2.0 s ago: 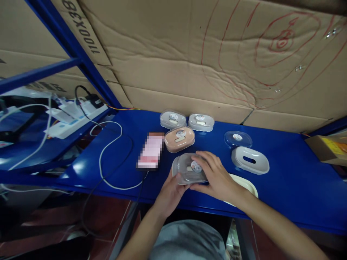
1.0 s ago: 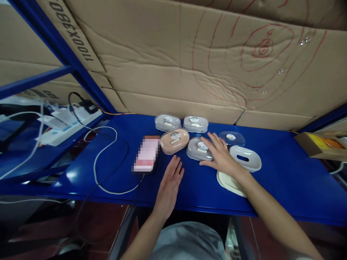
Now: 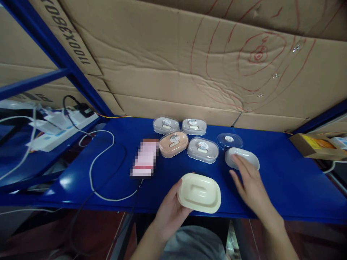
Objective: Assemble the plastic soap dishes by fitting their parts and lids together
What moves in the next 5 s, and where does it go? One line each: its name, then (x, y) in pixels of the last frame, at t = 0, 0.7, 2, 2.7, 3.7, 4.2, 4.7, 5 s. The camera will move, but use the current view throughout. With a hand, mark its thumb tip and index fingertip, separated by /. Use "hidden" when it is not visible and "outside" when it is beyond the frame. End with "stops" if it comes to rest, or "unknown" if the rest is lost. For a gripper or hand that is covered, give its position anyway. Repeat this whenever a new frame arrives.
clear lid with sticker: (230, 141) (230, 141) (201, 183) (205, 186) (242, 158) (242, 147) (235, 141) (235, 141)
gray slotted soap tray: (242, 159) (198, 182) (200, 186) (204, 188) (241, 161) (242, 149) (235, 144) (235, 144)
cream soap dish base: (199, 193) (198, 182) hidden hidden hidden hidden hidden hidden
clear lid with sticker: (173, 142) (173, 142) (173, 142) (173, 142) (177, 154) (190, 172) (190, 173) (192, 177)
peach slotted soap tray: (173, 144) (173, 144) (173, 144) (173, 144) (177, 156) (190, 175) (189, 176) (192, 180)
left hand: (184, 180)/(192, 176) (187, 179)/(192, 167) (183, 175)/(196, 173) (189, 179)/(199, 174) (179, 167)/(181, 155) (185, 187)/(188, 171) (185, 190)/(182, 167) (187, 193)/(181, 168)
right hand: (232, 174)/(229, 159) (202, 204)/(191, 191) (205, 203)/(197, 181) (206, 205)/(203, 180) (210, 171)/(204, 160) (240, 153)/(239, 144) (219, 155)/(213, 149) (204, 167)/(196, 157)

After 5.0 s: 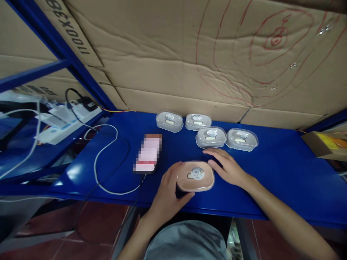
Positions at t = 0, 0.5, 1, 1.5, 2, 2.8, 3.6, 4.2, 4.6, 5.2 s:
clear lid with sticker: (211, 136) (211, 136) (211, 136) (211, 136) (211, 136) (217, 135) (221, 161) (216, 141) stops
gray slotted soap tray: (211, 139) (211, 139) (211, 139) (211, 139) (211, 139) (217, 138) (221, 166) (219, 165) (220, 171) (231, 187)
cream soap dish base: hidden hidden hidden hidden hidden hidden hidden (219, 166) (221, 173) (228, 203)
clear lid with sticker: (195, 174) (198, 164) (194, 157) (186, 139) stops
peach slotted soap tray: (195, 177) (195, 182) (191, 193) (188, 186) (189, 178) (180, 159) stops
cream soap dish base: hidden (195, 180) (191, 192) (189, 185) (178, 213) (178, 190) stops
left hand: (189, 190)/(184, 165) (190, 199)/(181, 167) (182, 210)/(180, 175) (184, 203)/(172, 170) (164, 228)/(171, 190) (168, 204)/(174, 179) (226, 227)/(226, 194) (224, 215)/(233, 196) (220, 217)/(230, 201) (230, 211)/(203, 175)
right hand: (207, 165)/(200, 154) (203, 182)/(199, 157) (199, 169)/(195, 151) (197, 202)/(188, 180) (194, 196)/(189, 172) (201, 156)/(197, 138) (219, 167)/(215, 148) (212, 156)/(209, 140) (218, 183)/(208, 156) (246, 206)/(218, 168)

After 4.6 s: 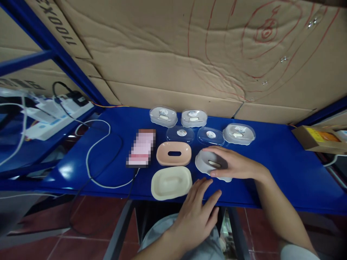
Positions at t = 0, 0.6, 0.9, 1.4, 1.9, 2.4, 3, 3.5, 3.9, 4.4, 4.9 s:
gray slotted soap tray: (213, 164) (221, 178) (212, 152) (210, 154) (206, 154) stops
cream soap dish base: (214, 165) (218, 193) (222, 194) (216, 181) (198, 182) stops
clear lid with sticker: (180, 134) (180, 134) (180, 134) (180, 134) (180, 134) (180, 134) (180, 134) (180, 134) (177, 136) (173, 170) (169, 172)
peach slotted soap tray: (174, 154) (174, 154) (174, 154) (174, 154) (174, 154) (173, 154) (171, 176) (175, 172) (175, 172) (172, 173) (169, 173)
cream soap dish base: (171, 183) (171, 183) (171, 183) (171, 183) (173, 190) (175, 190) (170, 175) (172, 172) (173, 171) hidden hidden
left hand: (212, 207)/(221, 192) (219, 200)/(196, 167) (215, 215)/(219, 190) (196, 201)/(207, 188) (155, 191)/(155, 183) (159, 188)/(168, 176) (148, 177)/(163, 167) (153, 173)/(161, 163) (150, 171)/(162, 161) (148, 171)/(163, 162) (160, 182)/(162, 163)
right hand: (210, 175)/(202, 150) (234, 194)/(210, 161) (210, 166)/(204, 145) (203, 170)/(197, 158) (178, 208)/(170, 201) (176, 166)/(169, 159) (173, 194)/(164, 187) (178, 166)/(170, 158) (178, 146)/(176, 127) (179, 190)/(170, 160) (180, 188)/(168, 163)

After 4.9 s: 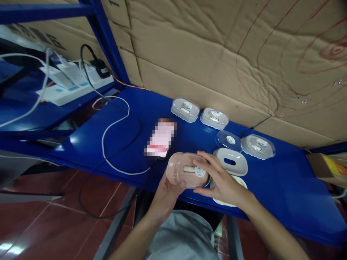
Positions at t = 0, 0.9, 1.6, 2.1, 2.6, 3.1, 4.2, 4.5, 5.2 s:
clear lid with sticker: (229, 141) (229, 141) (229, 141) (229, 141) (229, 141) (229, 141) (229, 141) (227, 140) (212, 175)
gray slotted soap tray: (231, 162) (231, 162) (231, 162) (231, 162) (231, 162) (231, 162) (210, 176) (211, 179) (212, 179)
cream soap dish base: (230, 191) (230, 191) (230, 191) (230, 191) (228, 187) (224, 188) (212, 175) (214, 176) hidden
clear lid with sticker: (189, 170) (200, 175) (205, 171) (200, 153) (198, 141) stops
peach slotted soap tray: (188, 171) (192, 174) (197, 170) (199, 155) (197, 143) stops
left hand: (184, 181)/(181, 159) (201, 197)/(196, 163) (180, 174)/(200, 160) (186, 167)/(179, 150) (189, 180)/(186, 163) (204, 196)/(200, 172) (195, 169)/(203, 167) (197, 168)/(203, 166) (197, 166)/(207, 166)
right hand: (196, 189)/(193, 162) (201, 185)/(204, 168) (199, 203)/(209, 159) (198, 173)/(201, 143) (216, 190)/(212, 163) (210, 206)/(206, 194) (210, 200)/(203, 186) (227, 152)/(225, 139) (213, 194)/(210, 170)

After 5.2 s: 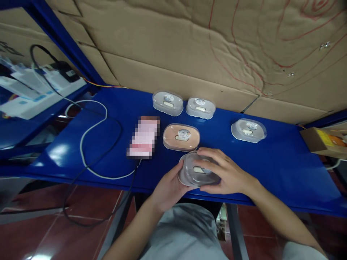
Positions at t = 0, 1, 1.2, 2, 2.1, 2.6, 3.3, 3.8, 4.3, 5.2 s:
clear lid with sticker: (201, 168) (201, 167) (213, 150) (217, 124) stops
gray slotted soap tray: (198, 171) (200, 170) (212, 153) (216, 127) stops
clear lid with sticker: (249, 129) (249, 129) (249, 129) (247, 130) (246, 133) (247, 165) (199, 168) (175, 148) (174, 140) (174, 140)
gray slotted soap tray: (248, 132) (248, 132) (248, 132) (246, 132) (245, 135) (246, 170) (189, 177) (170, 210) (173, 189) (171, 167)
cream soap dish base: hidden hidden hidden hidden hidden hidden (190, 176) (172, 208) (170, 195) (150, 214)
left hand: (184, 160)/(194, 158) (185, 160)/(195, 155) (186, 162)/(194, 153) (189, 166)/(200, 160) (190, 166)/(200, 159) (183, 158)/(184, 151) (186, 190)/(174, 155) (149, 220)/(168, 175) (152, 199)/(164, 165) (138, 235)/(150, 183)
right hand: (202, 186)/(196, 163) (202, 185)/(195, 160) (212, 165)/(208, 144) (243, 142)/(248, 123) (242, 145)/(249, 124) (261, 187)/(237, 146) (204, 196)/(195, 150) (172, 165)/(174, 137) (177, 219)/(172, 172) (171, 187)/(168, 160)

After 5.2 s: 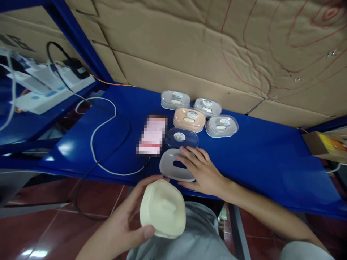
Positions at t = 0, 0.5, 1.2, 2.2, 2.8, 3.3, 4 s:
clear lid with sticker: (182, 138) (182, 138) (182, 138) (182, 138) (182, 138) (198, 149) (196, 159)
gray slotted soap tray: (179, 165) (178, 166) (178, 166) (205, 163) (175, 181) (177, 178) (193, 163)
cream soap dish base: (163, 209) (173, 211) (187, 206) (157, 186) (176, 179) (177, 176) hidden
left hand: (155, 227)/(160, 180) (156, 249)/(164, 183) (165, 222)/(168, 192) (130, 178)/(142, 167) (158, 178)/(165, 167) (161, 174)/(167, 161) (183, 158)/(189, 153)
right hand: (179, 184)/(176, 158) (198, 219)/(189, 178) (196, 230)/(187, 201) (216, 186)/(213, 178) (198, 198)/(186, 193) (197, 163)/(196, 146) (196, 181)/(193, 154)

